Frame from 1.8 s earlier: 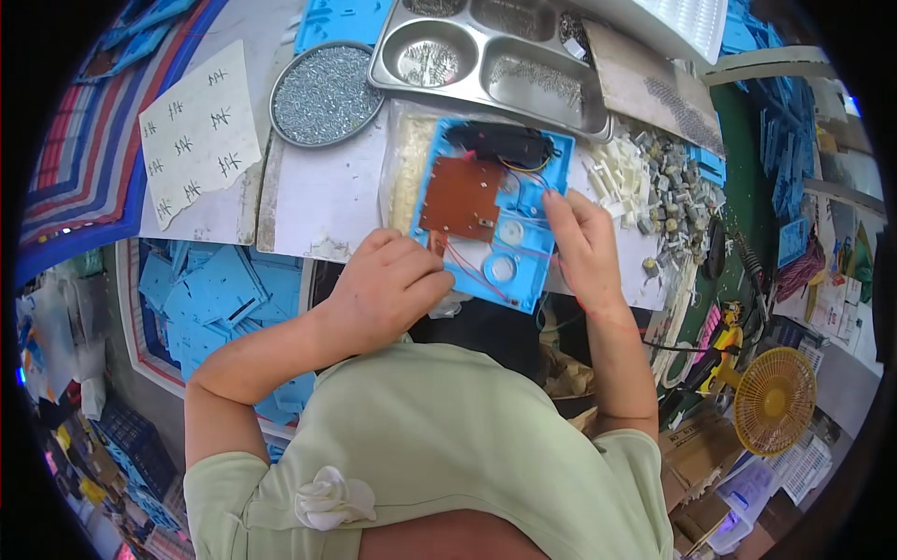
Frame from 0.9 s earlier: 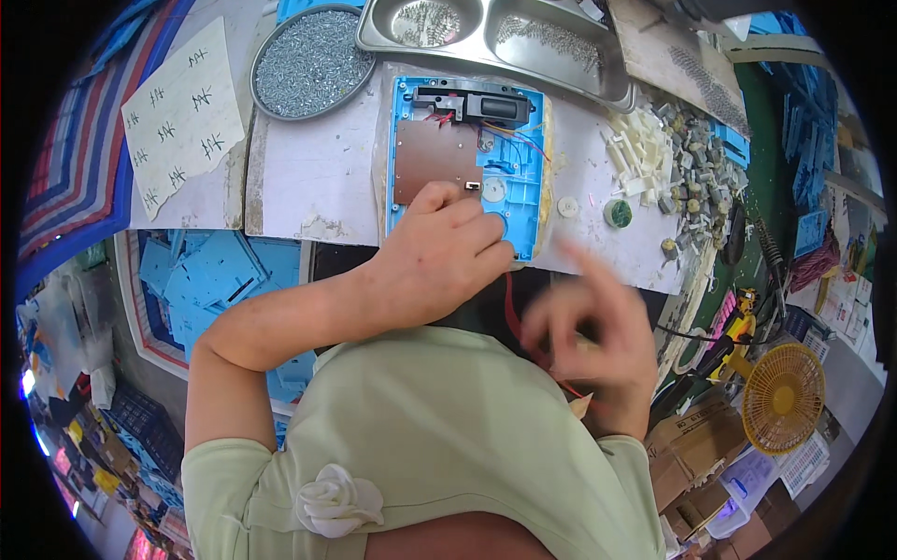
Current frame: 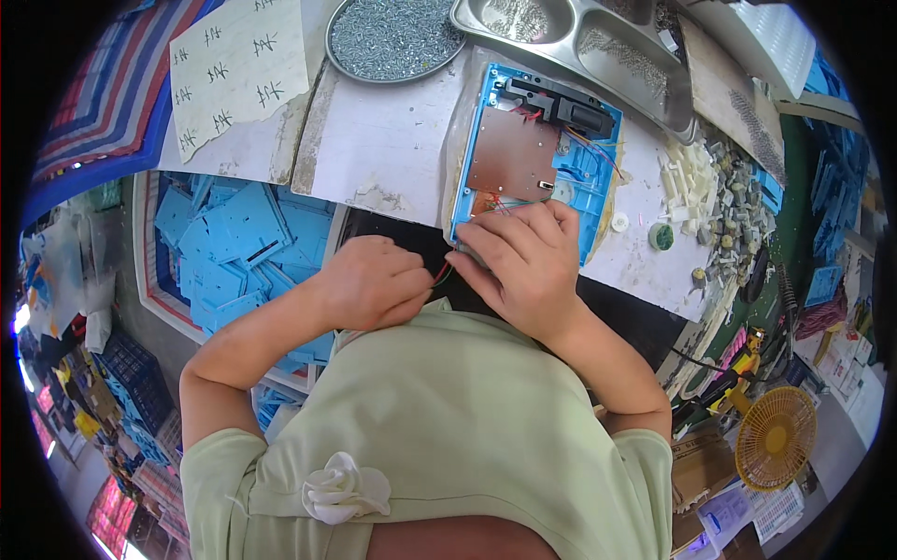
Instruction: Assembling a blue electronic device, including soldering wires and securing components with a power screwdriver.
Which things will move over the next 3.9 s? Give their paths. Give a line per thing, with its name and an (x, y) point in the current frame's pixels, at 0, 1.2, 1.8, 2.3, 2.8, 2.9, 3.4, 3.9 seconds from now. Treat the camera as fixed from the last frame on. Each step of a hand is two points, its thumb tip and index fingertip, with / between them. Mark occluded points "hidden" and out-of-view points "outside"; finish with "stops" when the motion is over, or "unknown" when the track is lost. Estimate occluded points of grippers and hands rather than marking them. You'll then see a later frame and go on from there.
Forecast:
small round black speaker: hidden hidden (623, 195) (554, 229) stops
white plastic lever piece: hidden hidden hidden hidden hidden hidden (715, 235) (621, 283)
left hand: (416, 299)/(419, 287) (451, 261)/(456, 247) (445, 253)/(458, 239) (447, 252)/(456, 236) (565, 117)/(568, 104) (635, 92)/(643, 84) (661, 59)/(685, 41) (535, 252)/(553, 262)

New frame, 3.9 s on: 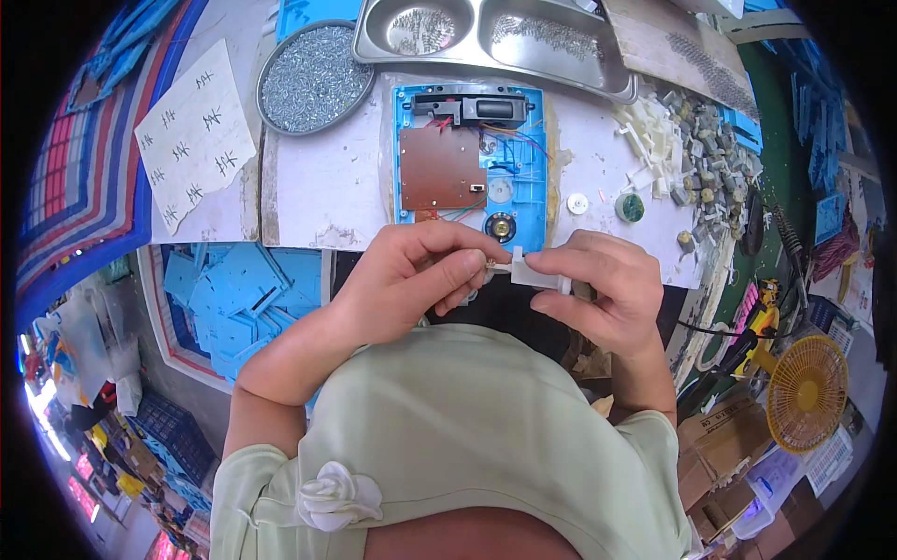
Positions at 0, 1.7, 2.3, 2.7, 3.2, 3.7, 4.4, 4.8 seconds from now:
white plastic lever piece: (538, 273) (550, 206) (524, 190) (518, 191) (508, 190) (519, 194) stops
small gray motor: hidden hidden hidden hidden hidden hidden (672, 216) (692, 211)
left hand: (475, 258)/(500, 263) (469, 184)/(468, 174) (473, 183)/(469, 173) (472, 187)/(468, 177) (458, 186)/(462, 176) (495, 207)/(507, 188) (665, 219)/(674, 197) (653, 35)/(649, 20)
right hand: (522, 306)/(531, 256) (556, 227)/(562, 197) (547, 209)/(546, 181) (535, 210)/(537, 187) (523, 221)/(521, 192) (680, 166)/(691, 160) (668, 236)/(677, 225) (714, 240)/(707, 236)

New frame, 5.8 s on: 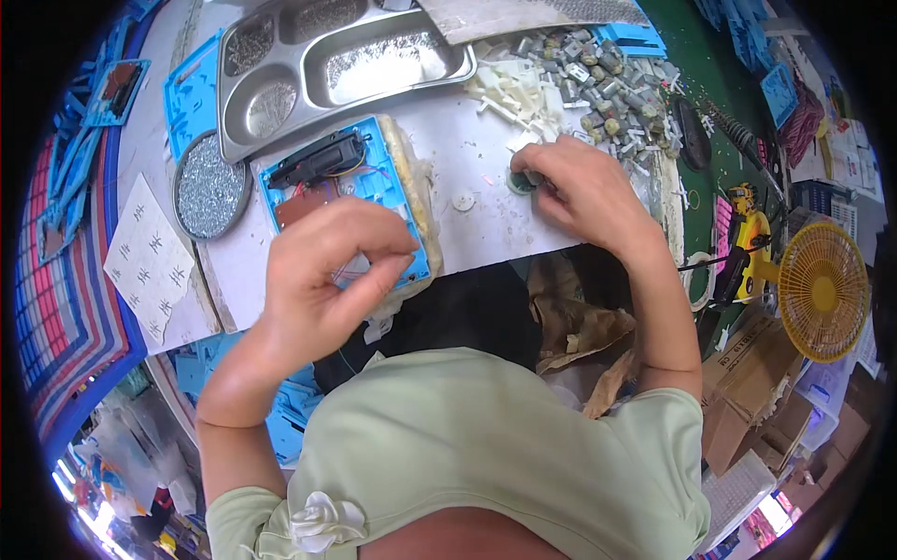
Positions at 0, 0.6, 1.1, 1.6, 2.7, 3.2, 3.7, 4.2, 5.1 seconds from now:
small gray motor: (530, 176) (425, 241) (425, 246) (407, 267) (489, 182) (409, 160) (390, 176) hidden hidden
left hand: (398, 260)/(404, 246) (405, 269)/(394, 240) (406, 276)/(396, 243) (388, 272)/(379, 264) (346, 199)/(346, 156) (340, 220)/(335, 209) (342, 235)/(333, 222) (346, 241)/(340, 227) (342, 202)/(332, 189)
right hand: (545, 188)/(525, 166) (427, 264)/(409, 206) (425, 270)/(411, 215) (418, 280)/(397, 249) (482, 204)/(486, 165) (419, 176)/(408, 144) (398, 189)/(390, 166) (349, 202)/(330, 194) (365, 184)/(352, 173)

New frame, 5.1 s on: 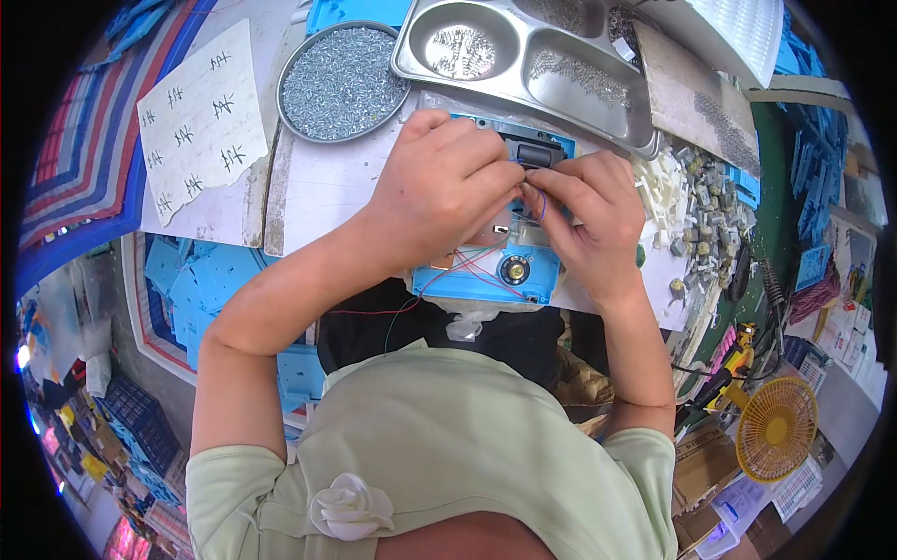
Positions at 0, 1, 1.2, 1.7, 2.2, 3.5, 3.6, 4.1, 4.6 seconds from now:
black soldering iron: hidden hidden hidden (772, 326) (758, 359) (622, 286) (617, 283) (622, 288) (638, 286)
left hand: (497, 191)/(506, 177) (523, 203)/(538, 190) (509, 204)/(529, 193) (504, 200)/(528, 194) (524, 194)/(539, 185) stops
right hand: (532, 190)/(538, 178) (576, 215)/(587, 210) (648, 238)/(657, 227) (771, 318)/(771, 311) (753, 388)/(756, 381) (613, 295)/(634, 285) (610, 298)/(628, 290) (617, 302)/(630, 297) (631, 301)/(649, 295)

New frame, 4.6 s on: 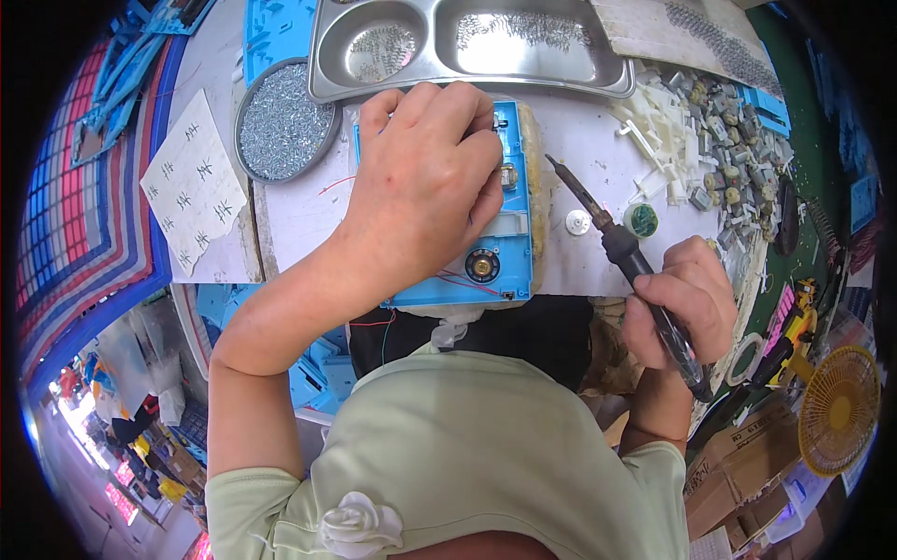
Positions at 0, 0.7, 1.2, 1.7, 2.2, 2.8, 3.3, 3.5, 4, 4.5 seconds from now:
black soldering iron: (631, 263) (636, 262) (633, 256) (608, 282) (603, 280) (615, 283) (628, 281) (633, 269) (614, 272) (434, 115)
left hand: (477, 177)/(479, 166) (449, 205)/(471, 176) (477, 199)/(489, 187) (483, 194)/(489, 187) (484, 198)/(489, 188) (485, 193)/(484, 191) (439, 186)/(440, 149) (354, 193)/(352, 169) (421, 142)/(417, 125) (439, 173)/(438, 159)
right hand: (629, 282)/(643, 273) (631, 281)/(648, 270) (629, 278)/(645, 266) (609, 299)/(616, 291) (606, 296)/(611, 290) (613, 303)/(624, 298) (623, 299)/(638, 291) (630, 292)/(647, 282) (611, 297)/(632, 282) (456, 171)/(415, 106)

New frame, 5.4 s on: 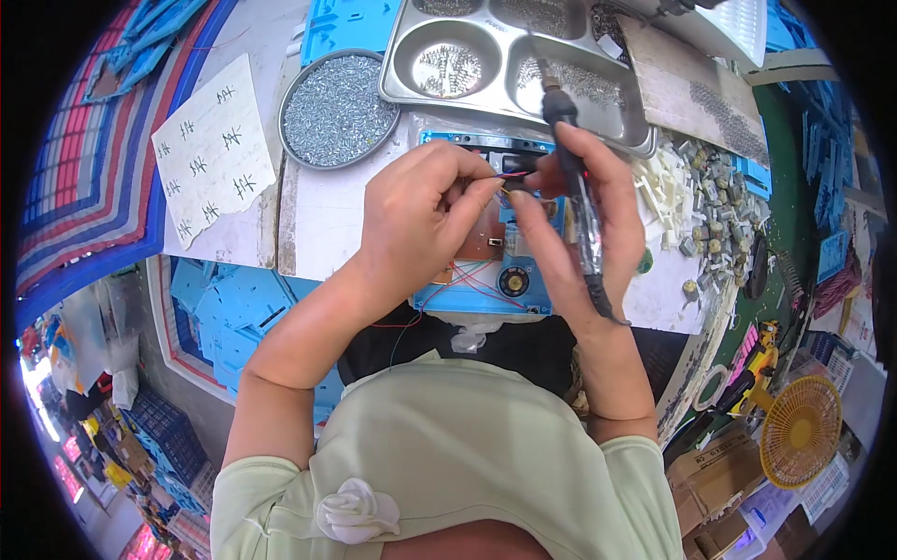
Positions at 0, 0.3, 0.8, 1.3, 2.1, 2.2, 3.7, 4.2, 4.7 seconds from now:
black soldering iron: (569, 147) (542, 141) (537, 141) (548, 139) (564, 143) (564, 143) (583, 271) (581, 271) (593, 277)
right hand: (523, 194)/(560, 127) (509, 187)/(535, 122) (512, 191)/(536, 125) (514, 188)/(539, 125) (519, 185)/(549, 131) (519, 185)/(549, 132) (569, 285)/(585, 270) (566, 285)/(575, 272) (580, 288)/(585, 277)

